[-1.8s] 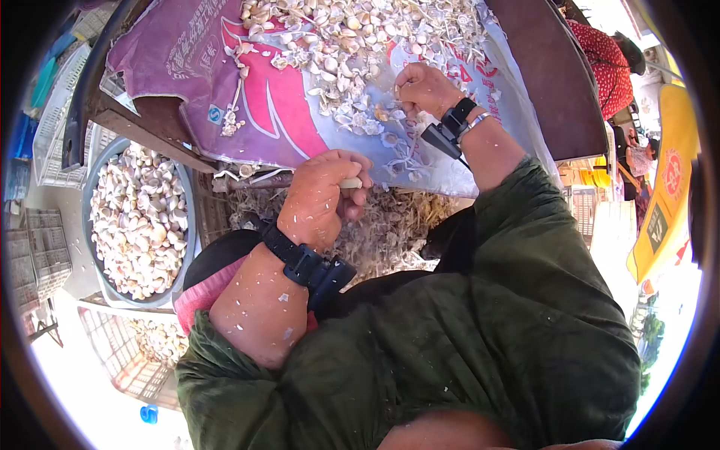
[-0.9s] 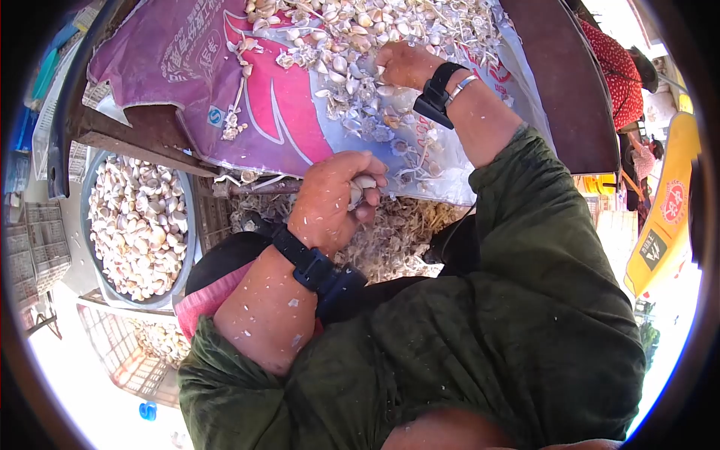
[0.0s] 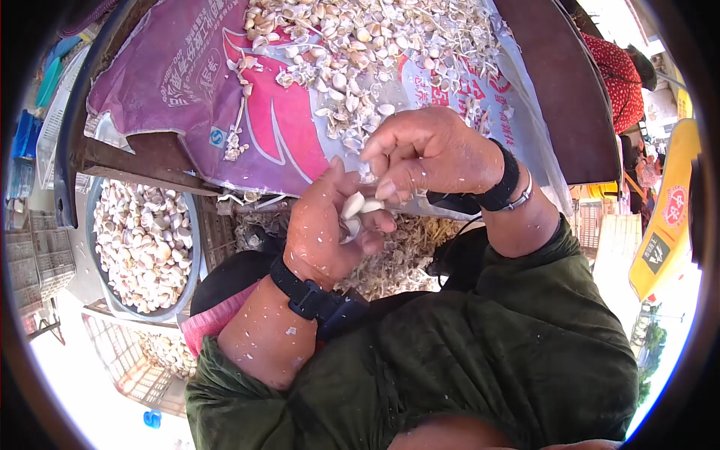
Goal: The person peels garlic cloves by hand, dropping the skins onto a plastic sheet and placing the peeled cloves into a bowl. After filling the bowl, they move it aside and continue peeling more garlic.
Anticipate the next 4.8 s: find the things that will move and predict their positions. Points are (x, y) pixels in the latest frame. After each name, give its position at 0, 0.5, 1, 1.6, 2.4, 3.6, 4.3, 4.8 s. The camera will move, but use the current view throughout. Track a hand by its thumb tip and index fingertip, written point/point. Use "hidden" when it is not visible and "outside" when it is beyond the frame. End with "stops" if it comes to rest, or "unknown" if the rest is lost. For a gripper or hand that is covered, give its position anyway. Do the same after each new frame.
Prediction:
handful of garlic cloves: (354, 213) (350, 217) (359, 210) (379, 252) (350, 379) hidden hidden hidden
garlic clove: hidden hidden (382, 151) (400, 224) (388, 353) hidden hidden hidden
left hand: (342, 165)/(380, 178) (356, 182)/(369, 195) (360, 173)/(375, 165) (384, 216)/(391, 211) (365, 361)/(380, 346) (130, 412)/(143, 387) (409, 231)/(410, 230) (360, 196)/(372, 204)
right hand: (386, 169)/(377, 158) (367, 70)/(367, 61) (398, 148)/(380, 140) (416, 235)/(419, 232) (420, 353)/(421, 339) (413, 143)/(408, 138) (424, 244)/(427, 242) (409, 277)/(412, 266)

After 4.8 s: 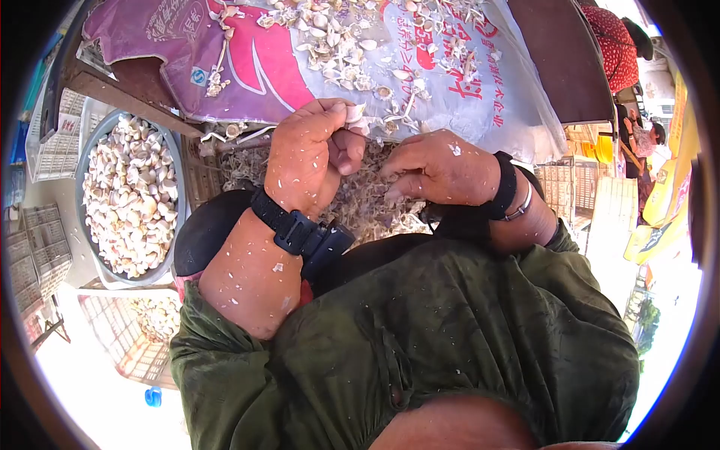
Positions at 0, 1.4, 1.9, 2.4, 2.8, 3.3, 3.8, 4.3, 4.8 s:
handful of garlic cloves: (354, 117) (356, 166) (345, 155) (349, 149) (355, 157) (354, 157) (332, 145) (326, 149) (338, 161)
left hand: (338, 105)/(351, 113) (372, 145)/(385, 150) (351, 116)/(366, 128) (356, 115)/(367, 119) (360, 123)/(373, 124) (354, 120)/(377, 127) (322, 102)/(366, 123) (329, 112)/(349, 127) (352, 138)/(363, 146)
right hand: (397, 195)/(399, 184) (389, 127)/(385, 114) (377, 42)/(370, 36) (384, 49)/(377, 47) (532, 410)/(515, 423) (544, 309)/(530, 310) (326, 13)/(331, 16) (345, 26)/(350, 26) (498, 226)/(469, 199)

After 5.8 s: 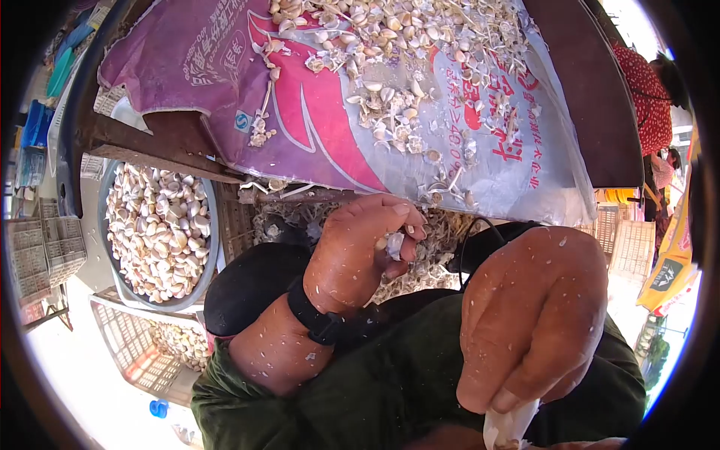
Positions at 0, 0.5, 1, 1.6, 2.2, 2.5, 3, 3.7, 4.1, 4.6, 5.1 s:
handful of garlic cloves: (391, 243) (380, 237) (378, 237) (387, 242) (394, 249) (393, 248) (393, 249) (392, 254) (387, 249) (387, 239) (394, 236)
garlic clove: hidden hidden hidden hidden hidden hidden (448, 108) (427, 168) (403, 231) (401, 221) (407, 219)
left hand: (394, 201)/(416, 224) (389, 202)/(408, 212) (383, 196)/(402, 211) (397, 207)/(413, 217) (393, 196)/(436, 225) (404, 199)/(434, 230) (407, 209)/(423, 220) (403, 211)/(417, 226) (380, 196)/(422, 212) (390, 196)/(414, 213) (400, 194)/(420, 216)
right hand: (516, 415)/(498, 400) (377, 82)/(374, 76) (416, 88)/(398, 81) unknown

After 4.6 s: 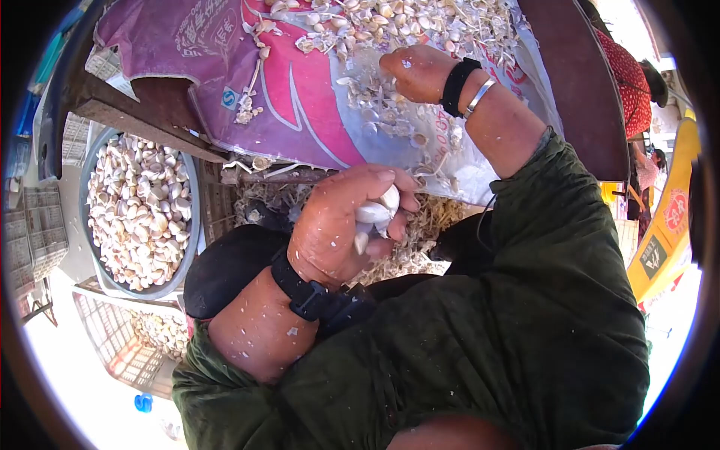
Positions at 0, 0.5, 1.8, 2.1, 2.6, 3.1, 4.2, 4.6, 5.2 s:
handful of garlic cloves: (376, 216) (382, 213) (399, 246) (392, 238) (387, 233) (394, 237) (392, 236) (390, 225) (387, 224)
garlic clove: (390, 198) (396, 197) (418, 231) (411, 223) (404, 217) (410, 222) (414, 219) (403, 209) (404, 206)
garlic clove: hidden (419, 89) (509, 436) (393, 249) (387, 242) (395, 246) (396, 246) (394, 237) (391, 234)
garlic clove: hidden hidden hidden hidden (404, 94) hidden (379, 230) hidden hidden
garlic clove: hidden hidden hidden hidden hidden hidden (409, 112) (422, 166) (389, 218)
left hand: (379, 172)/(403, 190) (390, 171)/(409, 194) (407, 195)/(437, 225) (398, 191)/(431, 218) (393, 189)/(417, 207) (405, 196)/(421, 206) (401, 184)/(432, 218) (381, 171)/(417, 196) (386, 176)/(418, 198)
right hand: (401, 77)/(397, 76) (425, 89)/(418, 82) (528, 423)/(499, 420) (420, 105)/(414, 100) (409, 100)/(407, 90) (487, 349)/(475, 330) (414, 112)/(413, 111) (428, 174)/(422, 163) (427, 97)/(425, 97)

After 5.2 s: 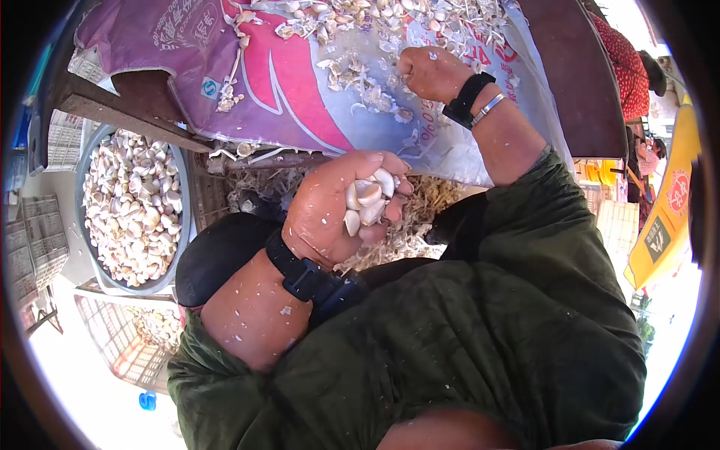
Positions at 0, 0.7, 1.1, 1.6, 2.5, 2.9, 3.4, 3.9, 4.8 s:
handful of garlic cloves: (368, 200) (131, 233) hidden hidden hidden hidden hidden hidden hidden
small heap of garlic skins: (362, 84) (362, 84) (349, 96) hidden hidden hidden hidden hidden hidden
handful of garlic cloves: hidden hidden hidden hidden (389, 158) (384, 152) (386, 156) (378, 147) (429, 128)
left hand: (364, 151)/(399, 173) (85, 221)/(110, 152) (92, 240)/(106, 198) (161, 145)/(203, 121) (390, 141)/(396, 147) (386, 133)/(391, 139) (389, 130)/(403, 141) (388, 127)/(398, 131) (420, 122)/(428, 123)
right hand: (411, 76)/(409, 75) (403, 69)/(416, 54) (353, 120)/(344, 87) (477, 75)/(477, 65) (454, 158)/(442, 150) (419, 82)/(418, 76) (448, 86)/(443, 84) (442, 57)/(439, 54) (450, 46)/(449, 52)

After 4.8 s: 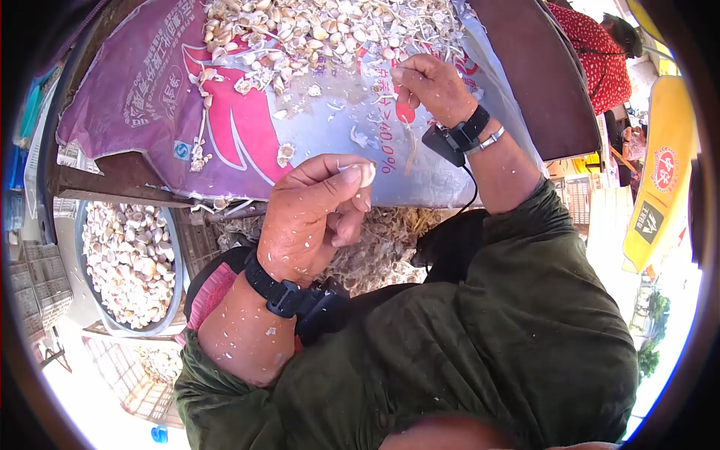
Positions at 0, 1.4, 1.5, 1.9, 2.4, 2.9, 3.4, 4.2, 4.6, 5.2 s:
handful of garlic cloves: (362, 174) hidden hidden (298, 248) (301, 212) (316, 218) (314, 227) (307, 229) (283, 220) (286, 223)
garlic clove: (397, 74) (353, 159) (350, 170) (360, 169) hidden hidden hidden hidden hidden hidden
garlic clove: hidden hidden hidden hidden hidden hidden hidden hidden (320, 44) (305, 55)
left hand: (350, 173)/(364, 168) outside outside (285, 218)/(327, 214) (303, 187)/(318, 186) (319, 194)/(334, 191) (318, 203)/(333, 197) (298, 190)/(328, 197) (275, 187)/(304, 188) (285, 188)/(310, 197)
right hand: (395, 78)/(396, 83) (380, 167)/(357, 142) (374, 178)/(352, 152) (376, 180)/(352, 154) (328, 35)/(319, 29) (332, 67)/(336, 63) outside (465, 443)/outside (332, 48)/(325, 47) (308, 51)/(308, 53)

